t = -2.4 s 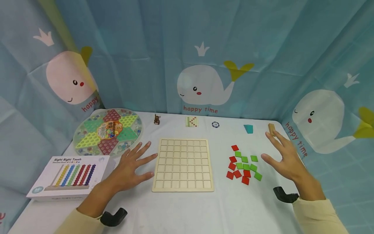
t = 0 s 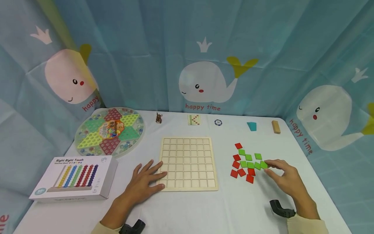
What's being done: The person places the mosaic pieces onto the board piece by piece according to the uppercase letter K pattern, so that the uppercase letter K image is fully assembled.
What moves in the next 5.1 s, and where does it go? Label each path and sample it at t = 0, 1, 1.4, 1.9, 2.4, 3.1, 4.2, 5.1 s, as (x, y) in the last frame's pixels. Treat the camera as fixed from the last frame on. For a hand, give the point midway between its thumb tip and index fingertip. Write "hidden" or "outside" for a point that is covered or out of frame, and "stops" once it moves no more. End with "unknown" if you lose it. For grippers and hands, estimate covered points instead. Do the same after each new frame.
green square mosaic tile: (264, 165) (228, 148) (214, 143) (192, 139) (179, 139) (174, 141) stops
right hand: (262, 167) (227, 149) (212, 144) (190, 141) (176, 140) (171, 141) (182, 136) (223, 150)

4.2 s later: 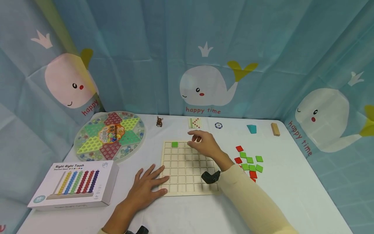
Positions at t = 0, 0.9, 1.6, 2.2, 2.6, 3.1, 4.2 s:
green square mosaic tile: (259, 168) (259, 168) (259, 168) (259, 168) (260, 169) (263, 166) (236, 152)
right hand: (184, 139) (226, 153) (252, 160) (260, 168) (260, 171) (263, 169) (235, 154)

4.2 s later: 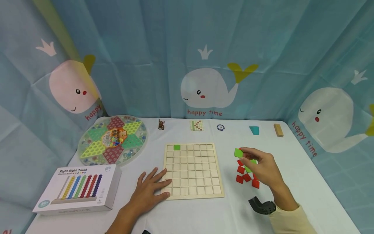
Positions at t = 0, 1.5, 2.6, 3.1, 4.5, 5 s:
green square mosaic tile: (238, 153) (184, 153) (176, 153) stops
right hand: (238, 155) (181, 154) (172, 154) (177, 150) (245, 154) (259, 155)

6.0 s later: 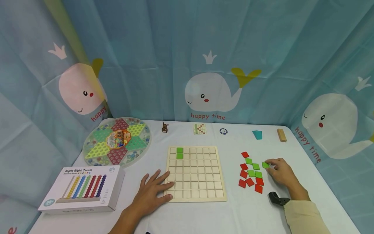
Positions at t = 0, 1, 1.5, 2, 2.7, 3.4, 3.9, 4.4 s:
green square mosaic tile: (265, 165) (263, 157) (257, 153) (242, 152) (212, 153) (188, 160) (182, 162) (179, 163)
right hand: (265, 167) (261, 158) (256, 155) (242, 155) (209, 155) (184, 161) (177, 164) (174, 164)

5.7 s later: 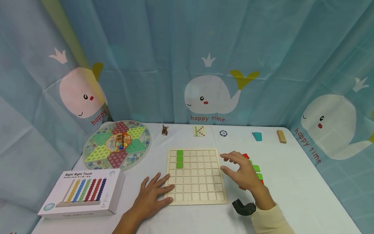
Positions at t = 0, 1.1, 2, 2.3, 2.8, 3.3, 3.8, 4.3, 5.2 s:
green square mosaic tile: (249, 163) (249, 163) (250, 162) (254, 158) (253, 156) (242, 156) (226, 157) (210, 160) (186, 168)
right hand: (218, 163) (248, 161) (249, 165) (254, 160) (252, 158) (242, 159) (225, 160) (208, 162) (183, 169)

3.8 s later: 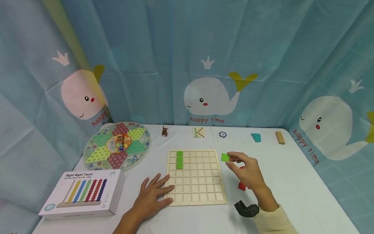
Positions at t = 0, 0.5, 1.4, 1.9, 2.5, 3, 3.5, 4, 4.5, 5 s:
green square mosaic tile: (225, 157) (210, 160) (185, 168) (181, 172) stops
right hand: (224, 160) (208, 163) (183, 169) (176, 173) (182, 169) (198, 166) (222, 162) (239, 162) (250, 166) (249, 177)

